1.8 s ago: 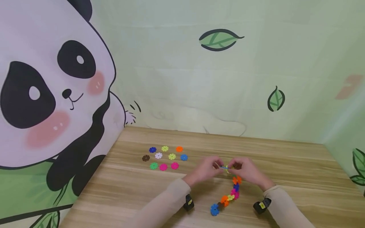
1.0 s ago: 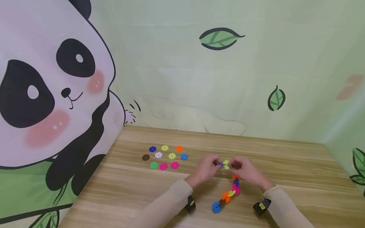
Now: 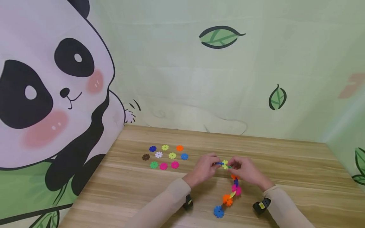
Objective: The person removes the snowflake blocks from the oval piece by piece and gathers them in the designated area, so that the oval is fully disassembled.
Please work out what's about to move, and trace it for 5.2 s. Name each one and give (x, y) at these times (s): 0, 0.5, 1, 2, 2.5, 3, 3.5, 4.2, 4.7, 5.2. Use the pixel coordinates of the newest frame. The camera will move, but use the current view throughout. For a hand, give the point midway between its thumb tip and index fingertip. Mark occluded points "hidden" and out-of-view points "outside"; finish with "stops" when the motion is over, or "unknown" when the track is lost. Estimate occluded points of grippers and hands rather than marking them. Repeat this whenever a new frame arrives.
chain of interlocked snowflake blocks: (228, 200) (230, 198) (231, 197) (233, 198) stops
light blue snowflake block: (220, 163) (215, 163) (197, 159) (186, 165) stops
dark green snowflake block: hidden (233, 166) (234, 166) (235, 167) (236, 167) (235, 167) (230, 168) (229, 169) (227, 169) (226, 169)
orange snowflake block: (234, 177) (237, 175) (238, 175) (240, 177) (240, 176) (239, 176) (237, 174) (236, 170) stops
left hand: (217, 161) (211, 162) (196, 155) (186, 161) (186, 161) (188, 158) (210, 163) (218, 164) (216, 164) (213, 163)

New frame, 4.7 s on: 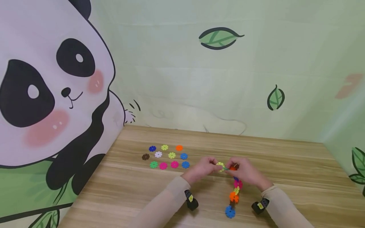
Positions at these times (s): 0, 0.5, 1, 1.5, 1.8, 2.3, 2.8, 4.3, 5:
yellow snowflake block: (221, 166) (219, 167) (207, 159) (196, 159) (186, 161) (170, 167) (160, 171) (152, 174) (152, 174)
left hand: (216, 163) (213, 163) (203, 158) (194, 155) (186, 157) (171, 161) (161, 165) (166, 163) (206, 163)

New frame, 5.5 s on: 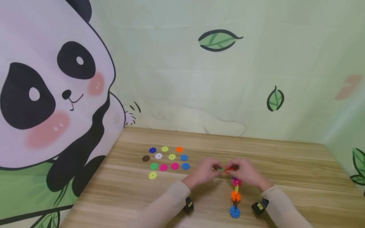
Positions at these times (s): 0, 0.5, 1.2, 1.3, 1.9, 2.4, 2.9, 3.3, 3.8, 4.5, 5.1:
dark green snowflake block: (221, 169) (219, 167) (219, 166) (217, 166) (197, 162) (185, 166) (173, 176) (170, 176) (168, 176) stops
dark blue snowflake block: (234, 179) hidden hidden hidden hidden (234, 170) (235, 170) (234, 170) (234, 171) (233, 170) (230, 171)
left hand: (218, 167) (216, 165) (216, 164) (215, 164) (195, 161) (184, 161) (174, 169) (172, 170) (170, 170) (193, 165) (215, 164)

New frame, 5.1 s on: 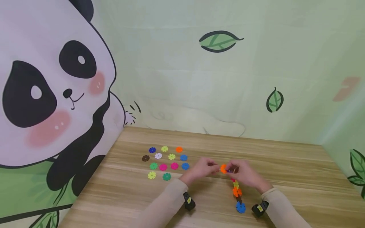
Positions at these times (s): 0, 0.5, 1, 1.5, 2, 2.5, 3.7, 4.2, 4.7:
orange snowflake block: (224, 168) (224, 169) (222, 167) (220, 166) (201, 162) (188, 169) (181, 179) stops
pink snowflake block: (234, 180) (234, 176) (235, 172) (235, 171) (236, 171) (236, 170) (238, 171) (237, 171) (234, 171)
left hand: (215, 164) (217, 165) (218, 166) (215, 164) (198, 160) (186, 166) (180, 171) (198, 167) (215, 165)

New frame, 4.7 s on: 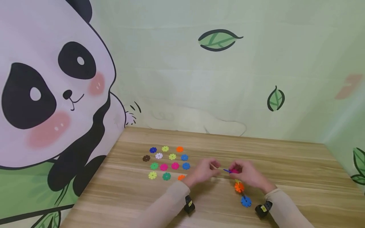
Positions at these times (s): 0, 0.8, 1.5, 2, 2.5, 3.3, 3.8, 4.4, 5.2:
dark blue snowflake block: (227, 170) (223, 169) (222, 168) (210, 160) (198, 155) stops
pink snowflake block: (234, 171) (229, 171) (227, 170) (228, 168) (229, 169) (230, 168) (231, 168) (230, 168) (226, 171)
left hand: (216, 165) (217, 166) (218, 166) (208, 160) (196, 154) (194, 152) (193, 151) (191, 150) (212, 165)

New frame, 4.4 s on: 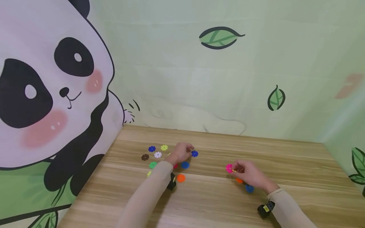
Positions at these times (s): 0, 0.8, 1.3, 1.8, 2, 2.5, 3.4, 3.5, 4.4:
chain of interlocked snowflake blocks: (241, 181) (237, 181) (235, 181) (233, 173) (233, 172) (232, 172) (236, 171) stops
pink snowflake block: (230, 168) (226, 171) (224, 171) (221, 170) (221, 169) (219, 168) (198, 157) (196, 156) (197, 165)
left hand: (191, 149) (212, 164) (217, 166) (218, 168) (218, 168) (216, 166) (196, 154) (194, 152) (195, 159)

